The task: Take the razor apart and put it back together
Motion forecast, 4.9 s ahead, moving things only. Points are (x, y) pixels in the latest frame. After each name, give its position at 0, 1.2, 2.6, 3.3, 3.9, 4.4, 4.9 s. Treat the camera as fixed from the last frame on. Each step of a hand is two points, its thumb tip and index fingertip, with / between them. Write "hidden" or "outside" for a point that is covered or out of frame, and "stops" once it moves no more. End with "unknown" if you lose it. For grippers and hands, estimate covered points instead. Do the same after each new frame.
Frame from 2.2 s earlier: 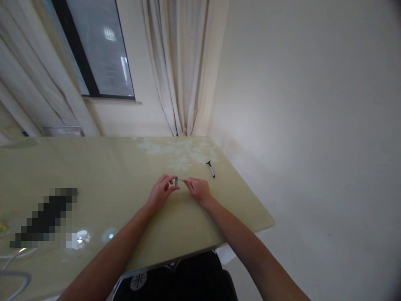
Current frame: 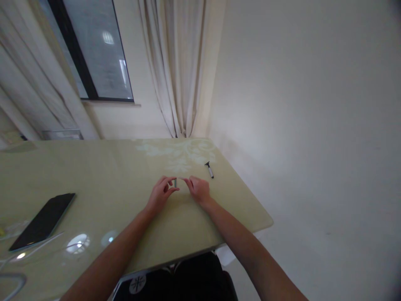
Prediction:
black and silver razor handle: (211, 171) (211, 171) (211, 171) (211, 171) (210, 168) (209, 170) (201, 171)
white toothbrush with dark bristles: (181, 178) (218, 162) stops
green and black razor cartridge: (175, 182) (199, 172) (201, 172) (201, 172) (201, 172) (197, 172) (145, 182)
green and black razor cartridge: (207, 163) (207, 163) (207, 163) (207, 163) (208, 164) (206, 165) (195, 166)
left hand: (178, 186)/(177, 180) (201, 176)/(198, 172) (201, 174)/(199, 170) (181, 191)/(182, 195) (192, 181)/(192, 183) (197, 175)/(196, 171) (145, 184)/(145, 181)
right hand: (182, 182)/(188, 187) (216, 165)/(215, 172) (218, 168)/(217, 167) (175, 187)/(171, 182) (209, 166)/(208, 168) (209, 172)/(210, 171) (202, 174)/(200, 171)

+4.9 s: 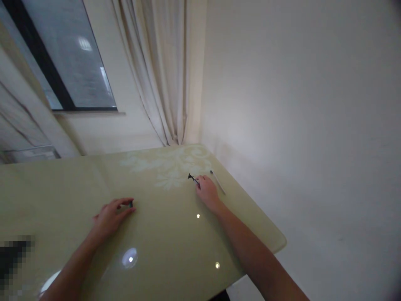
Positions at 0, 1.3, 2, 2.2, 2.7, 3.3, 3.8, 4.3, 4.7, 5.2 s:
black and silver razor handle: (196, 181) (161, 199) (147, 199) (144, 200) (150, 200) (150, 198) (149, 201) stops
white toothbrush with dark bristles: (218, 182) (210, 178) (162, 191) (158, 189) (156, 190) (157, 195) stops
green and black razor cartridge: (189, 176) (164, 186) (145, 191) (140, 193) (147, 191) stops
left hand: (131, 205)/(132, 201) (140, 202)/(142, 195) (150, 214)/(155, 214) (150, 216)/(152, 215) (153, 214)/(155, 212) (153, 213)/(156, 210) (149, 211)/(152, 206) (131, 203)/(125, 214) (115, 199)/(112, 215) (140, 202)/(138, 212)
right hand: (198, 185)/(195, 181) (214, 176)/(216, 173) (174, 196)/(171, 192) (168, 198)/(165, 193) (165, 200)/(164, 196) (161, 203)/(160, 202) (162, 204)/(162, 203) (170, 188)/(172, 195) (175, 183)/(180, 192) (175, 186)/(185, 192)

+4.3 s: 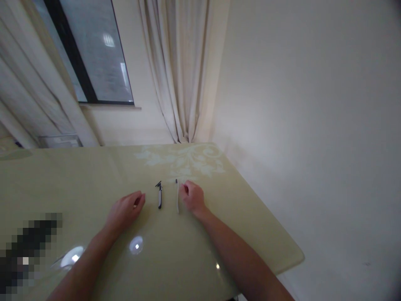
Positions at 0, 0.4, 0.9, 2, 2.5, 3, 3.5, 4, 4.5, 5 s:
black and silver razor handle: (160, 196) (160, 196) (160, 196) (192, 195) (191, 202) (191, 206) (194, 199) (224, 179) stops
green and black razor cartridge: (158, 184) (158, 184) (158, 184) (193, 177) (181, 195) (179, 202) (174, 194) (210, 185) stops
left hand: (144, 195)/(138, 205) (130, 190)/(127, 205) (153, 196)/(150, 205) (191, 203)/(187, 210) (180, 200)/(182, 185) (183, 208)/(185, 194) (179, 198)/(179, 187) (212, 191)/(209, 182) (212, 190)/(208, 182) (210, 189)/(207, 182)
right hand: (181, 185)/(183, 192) (186, 181)/(191, 190) (187, 183)/(196, 191) (195, 183)/(189, 192) (187, 193)/(188, 208) (186, 199)/(193, 214) (193, 188)/(195, 207) (228, 167)/(221, 183) (226, 168)/(220, 184) (225, 169)/(220, 184)

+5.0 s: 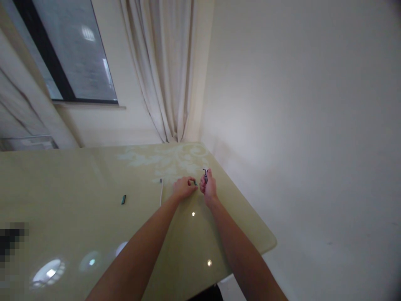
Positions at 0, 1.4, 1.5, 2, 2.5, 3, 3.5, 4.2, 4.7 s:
black and silver razor handle: (206, 177) (183, 189) (183, 189) (178, 192) (181, 193) (179, 205) (180, 192) (179, 195) (168, 196)
green and black razor cartridge: (123, 200) (124, 199) (124, 199) (163, 193) (165, 192) (164, 201) (163, 193) (166, 193) (157, 189)
left hand: (196, 186)/(194, 180) (127, 203)/(126, 194) (125, 203)/(125, 197) (169, 201)/(168, 189) (163, 195)/(166, 189) (167, 201)/(165, 213) (167, 202)/(169, 190) (170, 206)/(170, 191) (160, 198)/(163, 186)
right hand: (209, 167)/(205, 182) (183, 180)/(183, 197) (183, 181)/(183, 197) (168, 196)/(168, 200) (167, 201)/(169, 201) (170, 209)/(167, 202) (170, 194)/(174, 199) (167, 198)/(170, 204) (171, 193)/(164, 204)

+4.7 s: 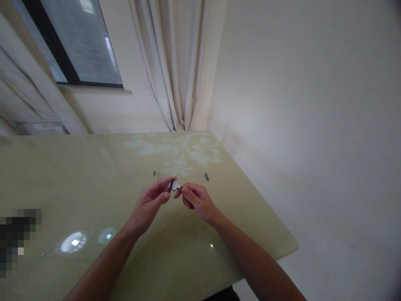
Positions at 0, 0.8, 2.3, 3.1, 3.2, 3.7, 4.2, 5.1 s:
black and silver razor handle: (180, 190) (180, 192) (181, 190) (184, 190) (185, 186) (221, 171) (220, 171) hidden
white toothbrush with dark bristles: (155, 176) (155, 176) (155, 176) (155, 176) (155, 176) (155, 188) (167, 186) (235, 164)
green and black razor cartridge: (170, 186) (172, 188) (173, 189) (170, 186) (172, 181) (215, 165) stops
left hand: (171, 192)/(174, 179) (173, 193)/(176, 180) (177, 197)/(176, 182) (175, 192)/(174, 180) (174, 190)/(171, 176) (159, 191)/(150, 203) (167, 191)/(164, 200) (198, 176)/(197, 175)
right hand: (184, 187)/(175, 198) (183, 190)/(176, 200) (182, 190)/(176, 198) (177, 195)/(177, 192) (180, 190)/(182, 184) (218, 171)/(218, 171) (218, 172)/(219, 173) (224, 157)/(221, 171)

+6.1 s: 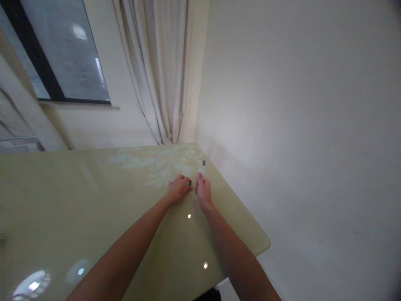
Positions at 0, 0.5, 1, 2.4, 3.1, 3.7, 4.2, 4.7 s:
white toothbrush with dark bristles: (203, 171) (176, 186) (178, 185) (172, 185) (170, 192) stops
green and black razor cartridge: (190, 183) (165, 199) (164, 198) (162, 196) (155, 190) (153, 190) (154, 190) (156, 193)
left hand: (190, 187)/(191, 182) (167, 205)/(164, 197) (170, 205)/(167, 195) (166, 202)/(166, 192) (158, 195)/(158, 186) stops
right hand: (199, 171)/(198, 184) (168, 194)/(169, 202) (168, 198)/(170, 202) (174, 188)/(168, 199) (174, 195)/(177, 205) stops

